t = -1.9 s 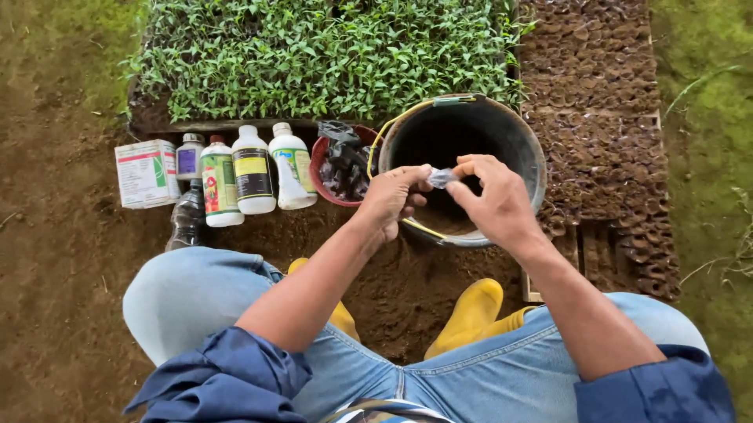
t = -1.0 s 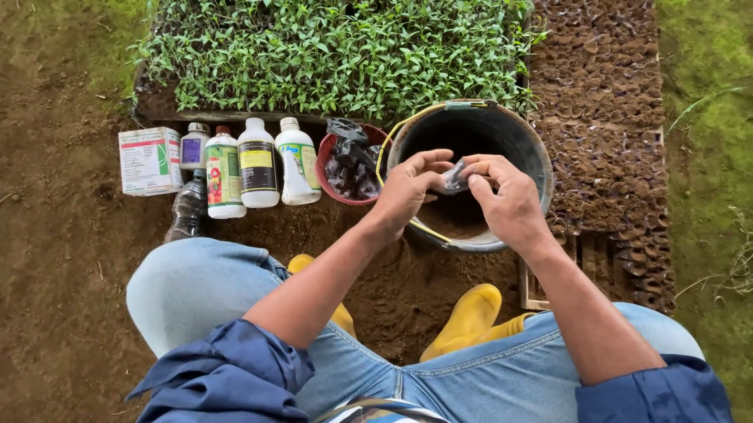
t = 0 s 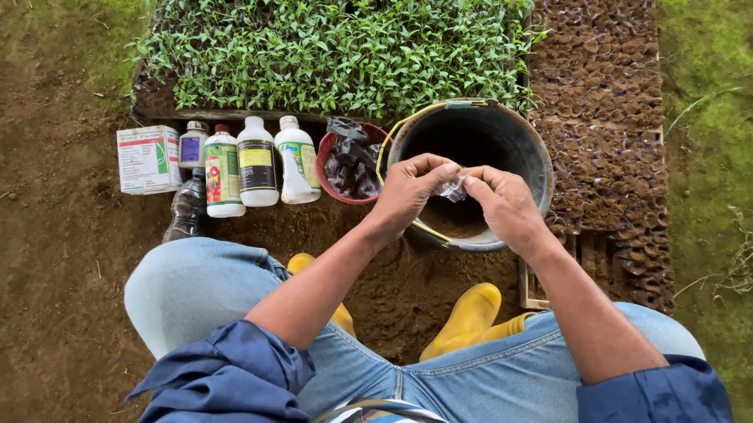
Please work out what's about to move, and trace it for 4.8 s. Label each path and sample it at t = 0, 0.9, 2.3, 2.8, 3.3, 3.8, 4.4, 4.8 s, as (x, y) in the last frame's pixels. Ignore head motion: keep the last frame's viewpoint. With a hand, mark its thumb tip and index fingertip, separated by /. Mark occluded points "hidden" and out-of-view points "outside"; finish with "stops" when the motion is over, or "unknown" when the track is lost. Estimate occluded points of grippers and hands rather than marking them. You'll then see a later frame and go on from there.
small clear plastic seedling bag: (453, 187) (470, 176) (463, 172) (465, 173) (463, 175) (463, 175) (467, 169) (469, 169)
left hand: (461, 166)/(459, 168) (458, 188)/(462, 174) (458, 169)/(458, 170) (459, 163)/(464, 175) (455, 164)/(465, 174) (453, 155)/(467, 173) (432, 139)/(464, 160) (424, 136)/(464, 163)
right hand: (465, 177)/(453, 184) (478, 168)/(470, 181) (475, 165)/(471, 169) (478, 172)/(476, 172) (477, 173)/(476, 174) (483, 175)/(480, 173) stops

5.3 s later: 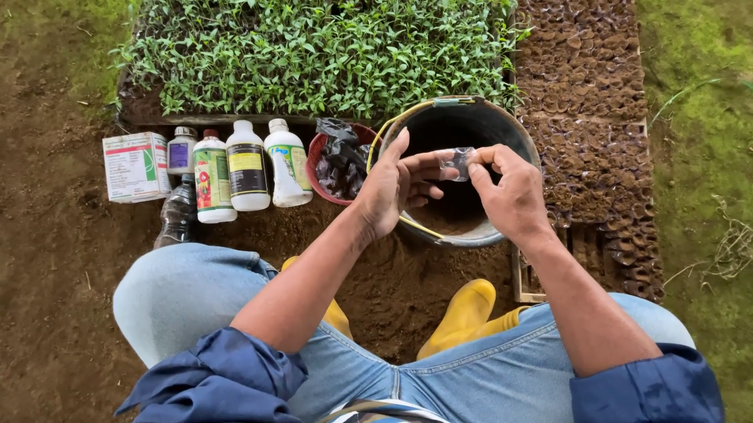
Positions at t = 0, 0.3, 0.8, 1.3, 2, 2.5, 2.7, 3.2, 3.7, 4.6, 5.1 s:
small clear plastic seedling bag: (454, 163) (452, 163) (453, 163) (415, 151) (418, 181) (416, 162) (436, 162) (446, 161) (460, 165) stops
left hand: (405, 132)/(453, 157) (406, 132)/(446, 155) (402, 122)/(451, 157) (424, 166)/(417, 152) (419, 202)/(419, 183) (422, 189)/(423, 170) (430, 188)/(433, 167) (437, 185)/(439, 170) (452, 185)/(455, 166) stops
right hand: (473, 165)/(471, 164) (470, 165)/(468, 164) (469, 164)/(468, 163) (465, 186)/(471, 168) (430, 170)/(435, 177) (412, 179)/(416, 188) (415, 180)/(417, 190) (434, 171)/(435, 183) (518, 94)/(500, 113) (513, 85)/(495, 113) (514, 84)/(492, 114)

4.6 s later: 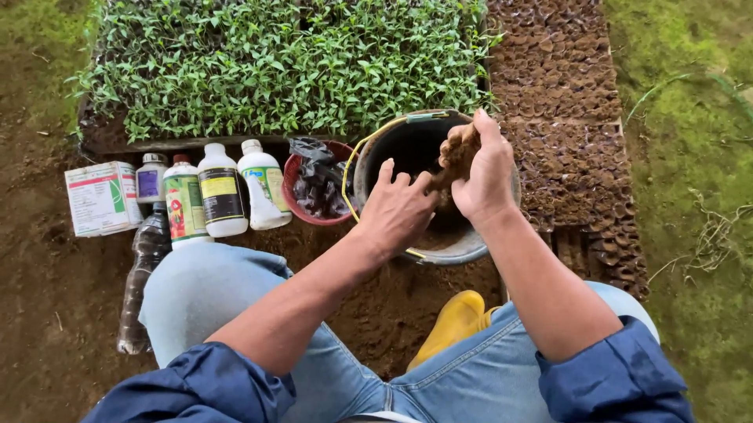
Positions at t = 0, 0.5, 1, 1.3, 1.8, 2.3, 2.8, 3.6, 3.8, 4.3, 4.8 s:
small clear plastic seedling bag: (434, 190) (433, 189) (434, 188) (427, 185) (420, 188) (403, 187) (405, 188) (419, 186) (430, 187) (439, 187) (432, 181)
left hand: (431, 212)/(429, 197) (433, 211)/(431, 196) (431, 209)/(431, 191) (427, 207)/(423, 192) (420, 207)/(418, 188) (408, 207)/(403, 195) (404, 210)/(405, 193) (414, 208)/(418, 189) (425, 203)/(426, 191) (435, 207)/(434, 191) (433, 202)/(427, 190)
right hand: (481, 110)/(465, 140) (482, 109)/(462, 141) (479, 117)/(456, 132) (448, 148)/(427, 133) (448, 174)/(421, 176) (405, 222)/(399, 209) (389, 228)/(394, 221) (470, 137)/(462, 156) (480, 120)/(473, 148) (479, 118)/(469, 149) (466, 126)/(441, 150)

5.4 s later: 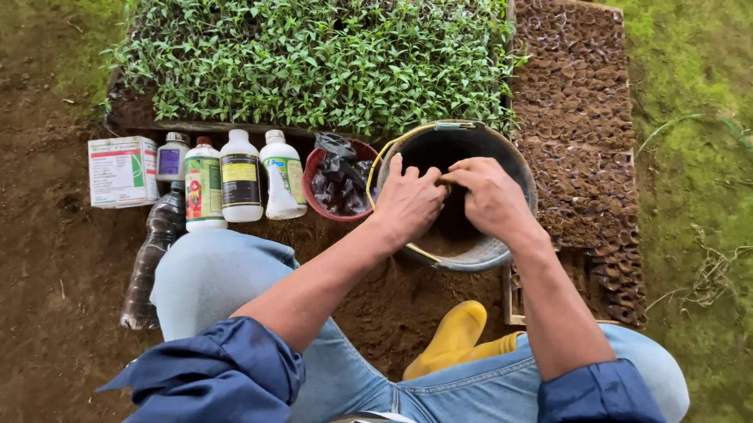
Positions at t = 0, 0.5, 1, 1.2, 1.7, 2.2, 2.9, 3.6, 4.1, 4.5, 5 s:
small clear plastic seedling bag: (444, 186) (420, 187) (422, 184) (427, 192) (440, 200) (442, 189) (435, 192) (445, 187) (448, 169) (434, 174) (428, 174)
left hand: (442, 204)/(438, 188) (424, 206)/(419, 195) (423, 208)/(419, 194) (427, 209)/(424, 198) (435, 222)/(431, 207) (439, 209)/(434, 197) (437, 208)/(426, 196) (447, 198)/(441, 186) (418, 158)/(430, 176) (416, 148)/(437, 168) (413, 153)/(443, 174)
right hand: (475, 188)/(450, 181) (418, 225)/(432, 228) (403, 232)/(401, 227) (435, 199)/(436, 207) (481, 136)/(463, 163) (474, 172)/(443, 168) (456, 189)/(437, 191) (436, 196)/(428, 188) (435, 177)/(432, 162) (414, 187)/(419, 157) (447, 184)/(427, 170)

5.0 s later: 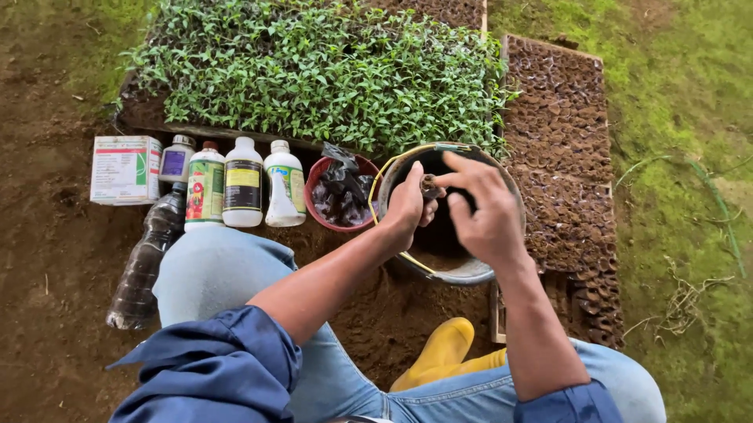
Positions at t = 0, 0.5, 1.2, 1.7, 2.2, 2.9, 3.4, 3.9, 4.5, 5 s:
small clear plastic seedling bag: (431, 188) (432, 191) (423, 183) (398, 188) (408, 200) (430, 218) (431, 213) (429, 195) stops
left hand: (418, 167)/(444, 189) (422, 167)/(435, 194) (411, 158)/(435, 186) (384, 158)/(410, 188) (393, 173)/(420, 199) (417, 190)/(437, 218) (420, 189)/(432, 217) (419, 171)/(431, 196) stops
right hand: (452, 194)/(436, 180) (437, 198)/(432, 168) (469, 180)/(466, 155) (410, 243)/(421, 241) (404, 236)/(405, 239) (491, 160)/(480, 184) (480, 161)/(467, 189) (452, 185)/(433, 191) (444, 186)/(428, 188) (439, 186)/(427, 181)

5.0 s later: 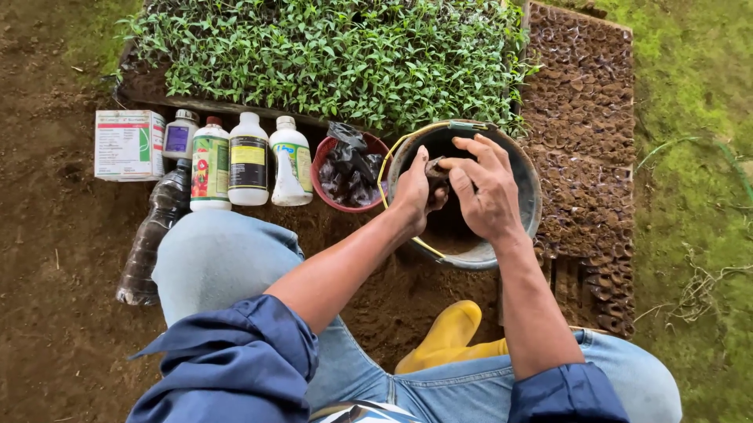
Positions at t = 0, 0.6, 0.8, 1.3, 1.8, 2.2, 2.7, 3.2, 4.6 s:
small clear plastic seedling bag: (437, 174) (436, 176) (430, 176) (430, 179) (442, 195) (444, 186) (439, 175) (435, 176) (432, 187)
left hand: (426, 149)/(441, 172) (427, 147)/(441, 174) (422, 149)/(434, 176) (423, 155)/(435, 175) (436, 171)/(445, 194) (440, 166)/(447, 190) (431, 152)/(440, 176) (424, 150)/(443, 174) (419, 162)/(438, 183)
right hand: (453, 167)/(441, 161) (417, 226)/(417, 216) (418, 229)/(422, 229) (456, 169)/(454, 200) (507, 142)/(493, 163) (501, 143)/(483, 166) (459, 163)/(443, 169) (449, 171)/(434, 173) (469, 171)/(461, 159)

